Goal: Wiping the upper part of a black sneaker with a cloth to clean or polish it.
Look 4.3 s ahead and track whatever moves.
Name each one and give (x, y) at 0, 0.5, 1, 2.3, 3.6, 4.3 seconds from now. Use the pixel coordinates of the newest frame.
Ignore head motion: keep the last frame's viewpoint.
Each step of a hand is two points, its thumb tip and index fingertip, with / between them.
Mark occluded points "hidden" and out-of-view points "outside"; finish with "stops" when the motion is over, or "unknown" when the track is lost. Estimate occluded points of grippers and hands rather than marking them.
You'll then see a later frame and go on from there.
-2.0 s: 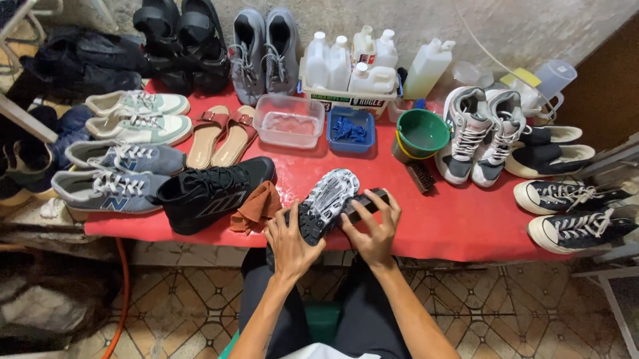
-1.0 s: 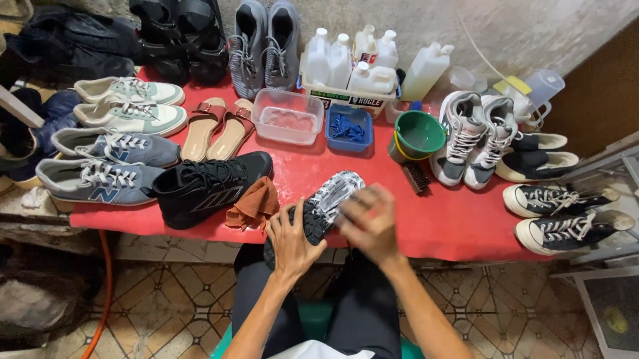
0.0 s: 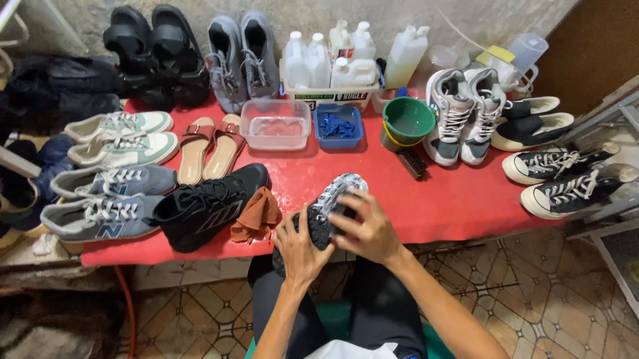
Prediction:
black high-top sneaker: (321, 217) (325, 216) (327, 217) (323, 223) (319, 231) (326, 222)
black shoe brush: (345, 211) (369, 194) (374, 179) (350, 186) (336, 205) (372, 191)
right hand: (333, 233)/(328, 217) (348, 209)/(351, 198) (356, 187)/(360, 173) (333, 197)/(338, 180) (326, 222)/(327, 208) (353, 192)/(362, 182)

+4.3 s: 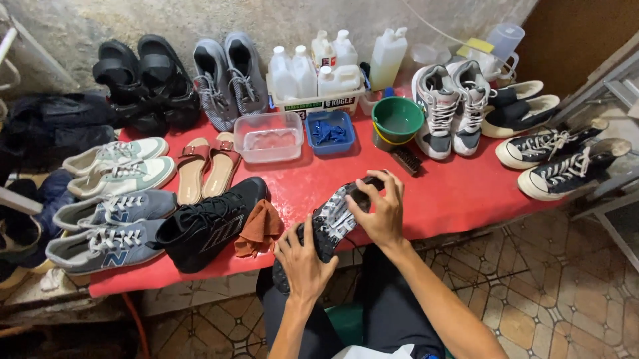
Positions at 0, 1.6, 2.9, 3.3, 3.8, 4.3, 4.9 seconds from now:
black high-top sneaker: (326, 227) (324, 222) (317, 232) (311, 222) (315, 245) (321, 211) (337, 207)
black shoe brush: (366, 191) (358, 218) (403, 191) stops
orange cloth: (260, 229) (260, 229) (260, 229) (237, 237) (288, 199) (406, 214) (364, 213)
left hand: (338, 253)/(308, 216) (334, 250)/(302, 213) (331, 256)/(291, 229) (319, 252)/(290, 236) (326, 261)/(288, 234) (328, 240)/(290, 214) (350, 230)/(311, 213)
right hand: (350, 195)/(357, 184) (342, 232)/(354, 226) (317, 220)/(317, 218) (256, 224)/(244, 215) (321, 194)/(304, 186) (411, 212)/(406, 206) (350, 223)/(352, 204)

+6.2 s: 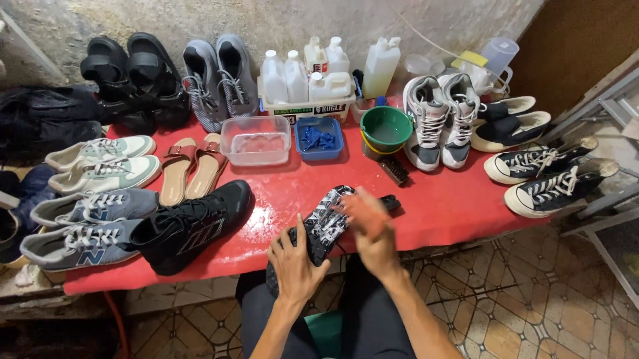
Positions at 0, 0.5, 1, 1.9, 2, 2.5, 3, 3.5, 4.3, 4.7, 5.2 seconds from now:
orange cloth: (365, 212) (338, 207) (350, 228) (342, 231) (353, 239) (365, 215) (343, 215) (367, 276) (340, 236) (331, 226) (336, 224)
left hand: (328, 259)/(298, 216) (333, 257)/(300, 217) (327, 268)/(309, 216) (332, 265)/(312, 214) (331, 266)/(314, 214) (330, 265)/(312, 214) (329, 262)/(309, 212) (327, 254)/(298, 205) (322, 260)/(306, 210) (325, 262)/(313, 227) (329, 260)/(319, 221)
right hand: (358, 223)/(357, 194) (348, 223)/(343, 188) (347, 230)/(338, 227) (366, 241)/(352, 217) (374, 246)/(356, 224) (380, 228)/(366, 199) (339, 245)/(323, 230) (381, 275)/(360, 261) (354, 248)/(339, 225) (340, 229)/(328, 203) (342, 228)/(331, 209)

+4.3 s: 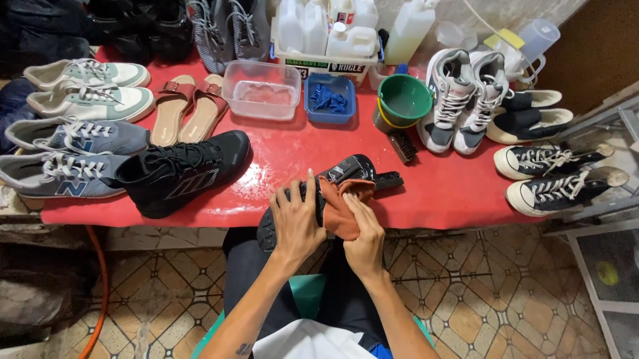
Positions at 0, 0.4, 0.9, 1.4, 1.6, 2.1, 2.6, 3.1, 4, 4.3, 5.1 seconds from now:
orange cloth: (341, 205) (334, 194) (340, 192) (367, 203) (396, 206) (366, 184) (370, 204) (332, 207) (360, 197) (334, 203) (386, 181)
left hand: (317, 226)/(310, 173) (320, 229)/(315, 192) (325, 228)/(322, 186) (327, 231)/(319, 177) (324, 229)/(308, 175) (326, 233)/(311, 177) (327, 233)/(315, 178) (315, 230)/(313, 174) (323, 230)/(315, 175) (322, 230)/(319, 174) (319, 231)/(304, 179)
right hand: (353, 220)/(343, 194) (343, 198)/(335, 169) (345, 198)/(338, 176) (385, 221)/(372, 194) (413, 228)/(412, 195) (384, 201)/(370, 168) (387, 223)/(377, 201) (323, 223)/(326, 207) (365, 193)/(367, 183) (329, 213)/(332, 200) (397, 187)/(397, 170)

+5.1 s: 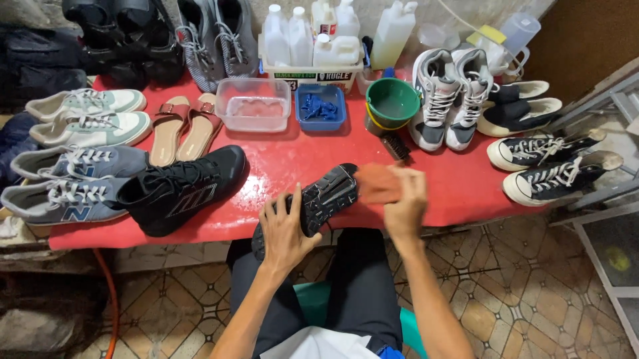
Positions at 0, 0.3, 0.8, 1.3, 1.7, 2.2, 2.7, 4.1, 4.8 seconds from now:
orange cloth: (378, 183) (367, 195) (371, 229) (357, 193) (362, 203) (400, 196) (353, 188) (391, 205) (391, 213)
right hand: (390, 189)/(387, 172) (368, 197)/(364, 175) (378, 224)/(366, 208) (381, 204)/(361, 184) (382, 221)/(368, 201) (398, 204)/(407, 199) (372, 206)/(368, 211) (392, 192)/(388, 188) (391, 194)/(396, 200)

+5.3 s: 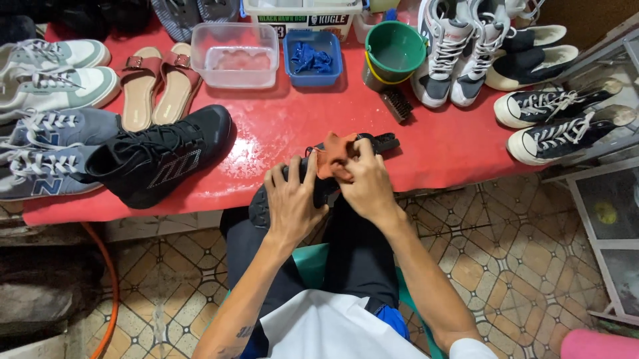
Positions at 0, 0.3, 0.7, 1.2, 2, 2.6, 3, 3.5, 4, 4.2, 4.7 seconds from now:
black high-top sneaker: (316, 179) (316, 179) (321, 182) (318, 172) (324, 177) (326, 177) (325, 176) (325, 176) (329, 178) (324, 173) (325, 184)
orange cloth: (335, 156) (333, 163) (340, 167) (367, 209) (368, 171) (371, 183) (372, 218) (360, 162) (359, 187) (356, 229) (343, 164)
right hand: (336, 170)/(342, 171) (332, 183)/(342, 191) (336, 192)/(346, 201) (382, 182)/(381, 194) (368, 183)/(366, 169) (374, 194)/(367, 195) (375, 189)/(367, 190) (371, 181)/(368, 166) (360, 207)/(364, 187) (356, 228)/(355, 222) (345, 184)/(350, 187)

